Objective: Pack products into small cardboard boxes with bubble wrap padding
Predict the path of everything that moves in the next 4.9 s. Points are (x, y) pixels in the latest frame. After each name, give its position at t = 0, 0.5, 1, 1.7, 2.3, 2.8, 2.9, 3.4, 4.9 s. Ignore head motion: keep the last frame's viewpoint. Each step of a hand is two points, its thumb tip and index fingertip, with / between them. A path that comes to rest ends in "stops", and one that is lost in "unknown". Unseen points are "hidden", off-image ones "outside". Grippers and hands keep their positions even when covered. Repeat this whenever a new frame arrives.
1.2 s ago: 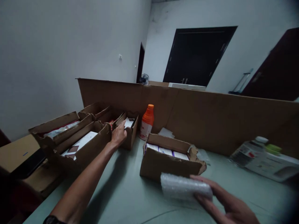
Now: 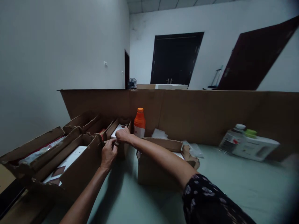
cardboard box of white and purple packs: (161, 164) (161, 164) (146, 197) (161, 187) (174, 184) stops
long bubble wrap strip: hidden hidden (184, 160) (234, 188) outside hidden outside (250, 200) outside
left hand: (114, 145)/(116, 140) (140, 176)/(132, 161) (140, 191)/(132, 177) (145, 209)/(133, 195) outside outside outside (223, 222)/(203, 195) outside
right hand: (115, 140)/(117, 138) (202, 163)/(196, 155) outside/(202, 219) (241, 189)/(240, 200) outside unknown

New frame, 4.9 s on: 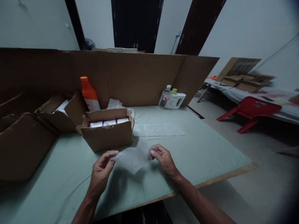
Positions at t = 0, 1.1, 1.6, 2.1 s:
bubble wrap sheet: (133, 158) (131, 170) (126, 175) (109, 108)
left hand: (114, 159)/(116, 155) (105, 184)/(106, 172) (102, 187)/(106, 180) (89, 119)/(90, 117)
right hand: (149, 150)/(150, 152) (151, 161)/(149, 155) (144, 175)/(139, 164) (133, 112)/(127, 111)

